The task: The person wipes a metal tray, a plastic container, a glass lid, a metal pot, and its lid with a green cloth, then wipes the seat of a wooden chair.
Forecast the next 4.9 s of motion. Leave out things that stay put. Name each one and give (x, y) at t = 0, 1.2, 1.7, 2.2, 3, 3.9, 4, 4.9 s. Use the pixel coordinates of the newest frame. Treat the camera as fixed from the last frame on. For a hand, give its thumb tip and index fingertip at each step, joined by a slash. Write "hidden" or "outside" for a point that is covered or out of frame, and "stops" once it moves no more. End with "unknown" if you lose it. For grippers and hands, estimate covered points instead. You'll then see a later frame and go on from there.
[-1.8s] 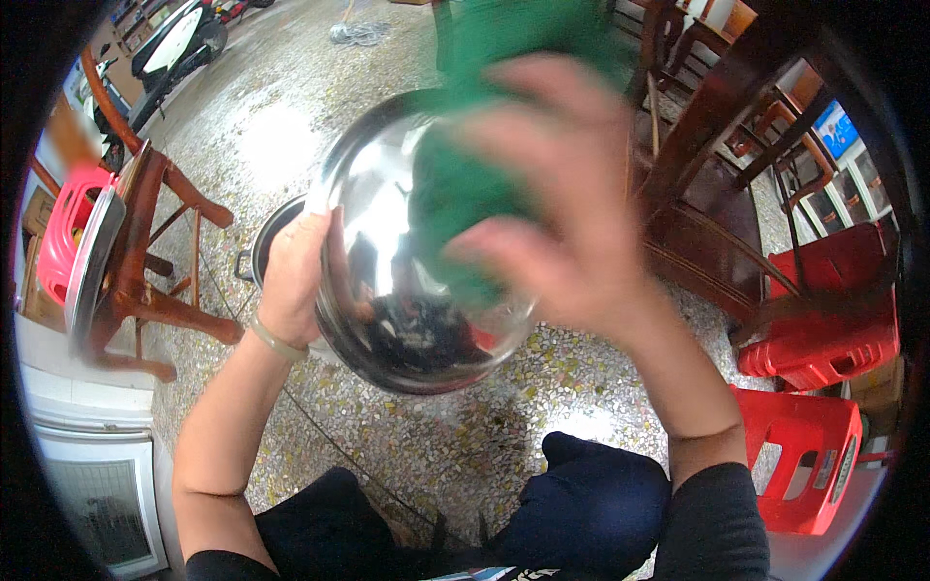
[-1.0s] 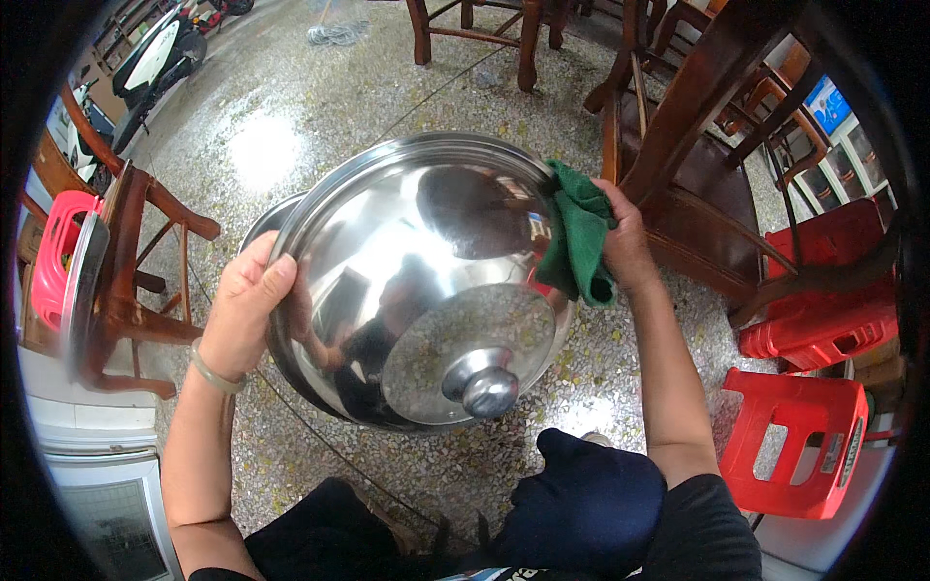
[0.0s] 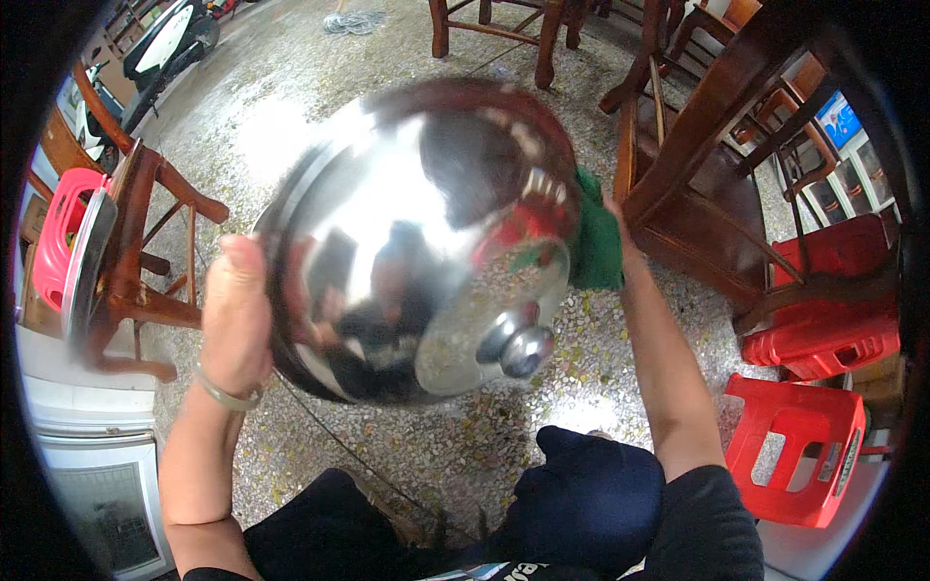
domed steel pot lid with glass top: (421, 244) (438, 361) (440, 209) (459, 265) (444, 186) (426, 271) (435, 205) (394, 252)
green cloth: (596, 235) (445, 294) (629, 234) (623, 221) (623, 237) (515, 195) (602, 184) (441, 64)
left hand: (230, 215)/(306, 242) (384, 279)/(391, 312) (242, 219)/(298, 208) (336, 254)/(357, 269) (250, 213)/(299, 202) (296, 261)/(314, 274) (242, 218)/(283, 215) (297, 193)/(336, 209)
right hand: (577, 194)/(562, 188) (441, 275)/(400, 244) (596, 198)/(590, 181) (605, 202)/(611, 168) (589, 213)/(594, 202) (536, 158)/(531, 111) (603, 164)/(593, 148) (418, 148)/(433, 80)

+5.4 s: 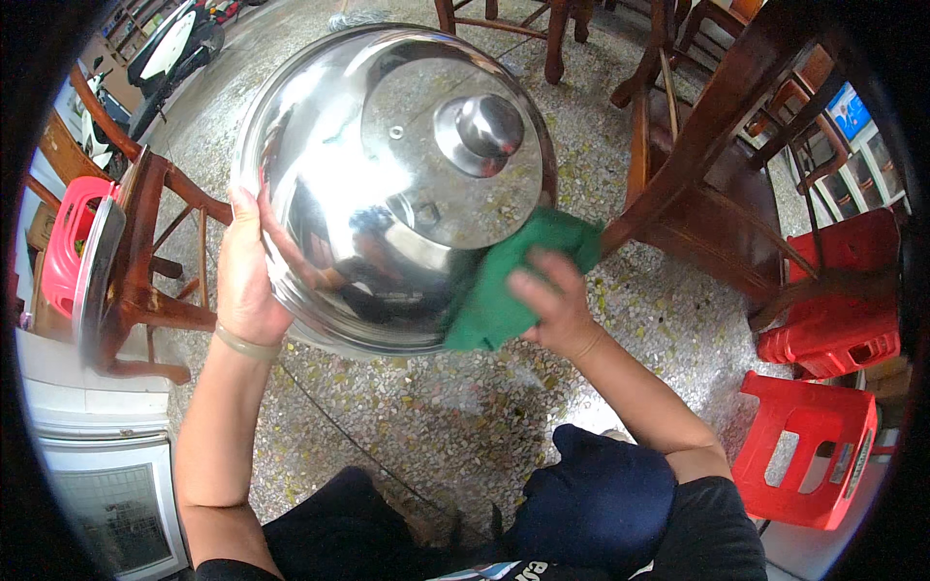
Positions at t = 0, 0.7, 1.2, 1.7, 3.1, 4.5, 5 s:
domed steel pot lid with glass top: (395, 186) (427, 235) (423, 266) (411, 318) (451, 245) (503, 227) (465, 257)
green cloth: (509, 276) (502, 148) (539, 185) (400, 151) (641, 231) (443, 343) (539, 206)
left hand: (231, 185)/(288, 168) (284, 209)/(331, 226) (291, 211)/(340, 215) (316, 226)/(364, 255) (372, 316)/(380, 278) (413, 345)/(427, 293) (384, 333)/(394, 279)
right hand: (500, 322)/(496, 278) (526, 215)/(524, 156) (530, 208)/(547, 179) (403, 245)/(392, 193) (663, 197)/(667, 179) (460, 325)/(423, 305) (563, 185)/(549, 147)

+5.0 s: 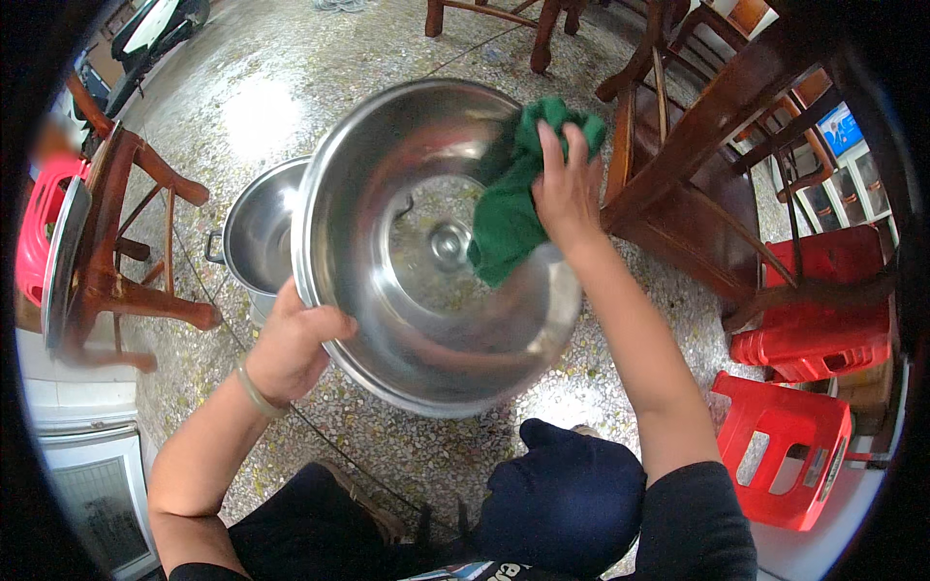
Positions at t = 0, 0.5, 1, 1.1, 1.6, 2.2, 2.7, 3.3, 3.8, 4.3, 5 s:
domed steel pot lid with glass top: (436, 247) (433, 218) (492, 215) (473, 212) (474, 171) (390, 188) (453, 276) (384, 253) (380, 258) (369, 258) (376, 269)
green cloth: (516, 196) (413, 314) (687, 272) (660, 257) (370, 183) (512, 254) (524, 174) (549, 284) (552, 295) (549, 307) (697, 246)
left hand: (348, 327)/(359, 268) (375, 294)/(377, 254) (278, 184)/(320, 181) (272, 182)/(321, 186) (329, 202)/(369, 225) (250, 182)/(286, 187) (342, 238)/(378, 282) (282, 237)/(315, 248) (289, 264)/(279, 245) (284, 244)/(267, 212) (360, 266)/(371, 238)
right hand: (542, 176)/(531, 135) (431, 399)/(387, 320) (686, 264)/(687, 208) (656, 253)/(661, 212) (417, 292)/(387, 263) (487, 304)/(479, 263) (530, 170)/(525, 151) (565, 262)/(563, 256) (568, 276)/(563, 270) (563, 290)/(559, 281) (724, 235)/(722, 225)

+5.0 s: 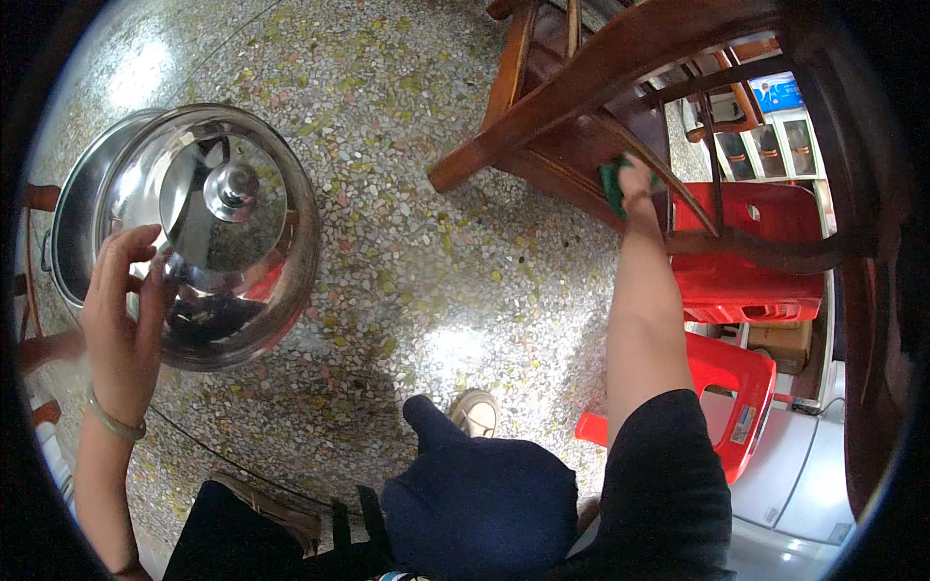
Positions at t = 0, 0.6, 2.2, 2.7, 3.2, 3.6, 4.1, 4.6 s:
green cloth: (615, 184) (467, 374) (669, 298) (658, 231) (605, 131) (616, 218) (682, 166) (625, 100)
left hand: (167, 261)/(172, 220) (267, 326)/(271, 274) unknown
right hand: (649, 177)/(647, 165) (499, 359)/(473, 340) (666, 306)/(692, 284) (675, 190)/(691, 190) (612, 116)/(623, 103) (627, 235)/(625, 211) (690, 132)/(698, 117) (620, 71)/(635, 61)

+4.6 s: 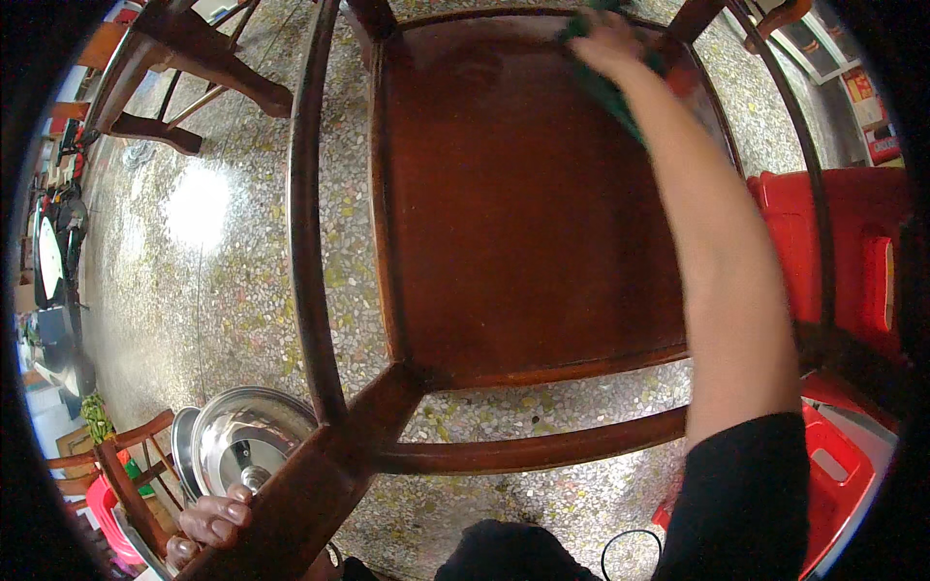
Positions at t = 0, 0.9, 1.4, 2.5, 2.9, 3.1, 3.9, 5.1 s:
green cloth: (603, 80) (601, 71) (422, 131) (557, 399) (748, 448) (693, 364) (484, 440) (472, 390)
left hand: (197, 548)/(176, 495) outside/(193, 531) (210, 567)/(206, 534) outside/(168, 458) (214, 575)/(163, 483) (236, 534)/(186, 445) (284, 557)/(260, 528) (325, 577)/(320, 567)
right hand: (565, 41)/(578, 7) (569, 39)/(599, 22) (431, 136)/(396, 120) (568, 339)/(542, 353) (739, 451)/(751, 400) (720, 354)/(736, 325) (494, 432)/(484, 410) (486, 381)/(451, 375)

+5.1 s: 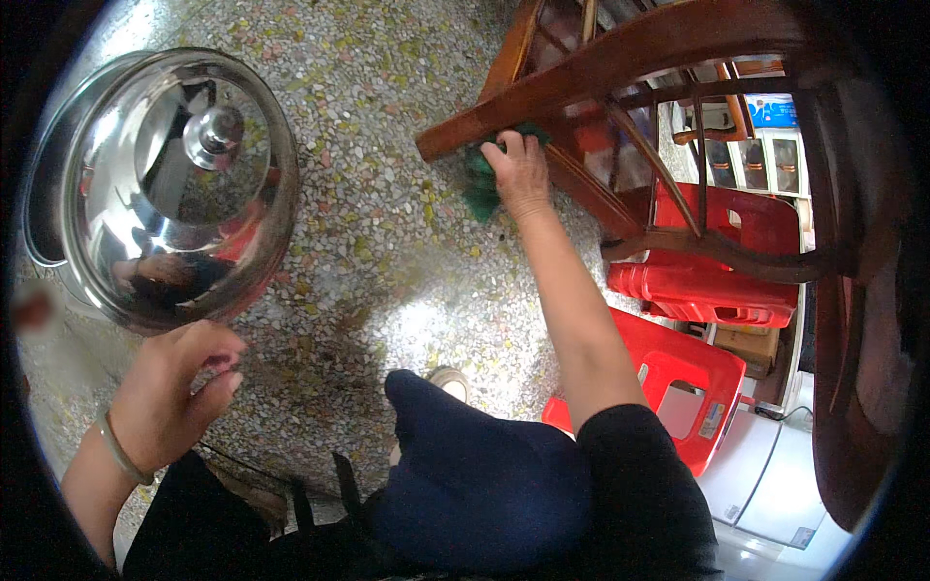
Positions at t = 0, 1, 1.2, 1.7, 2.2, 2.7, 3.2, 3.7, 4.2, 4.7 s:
green cloth: (490, 171) (594, 123) (634, 180) (703, 244) (610, 244) (622, 227) (625, 240) (682, 249) (553, 149) (586, 55)
left hand: (226, 381)/(226, 351) (264, 414)/(271, 392) (261, 418)/(266, 395) (264, 429)/(270, 406) (273, 408)/(281, 389) (261, 418)/(273, 398) (263, 414)/(272, 391) (276, 461)/(272, 436) (278, 476)/(283, 454) (282, 468)/(286, 449)
right hand: (505, 168)/(488, 148) (617, 132)/(635, 105) (661, 185)/(676, 163) (705, 257)/(728, 256) (598, 254)/(614, 251) (641, 214)/(646, 207) (640, 217)/(636, 214) (695, 265)/(697, 250) (625, 138)/(626, 101) (620, 49)/(618, 42)

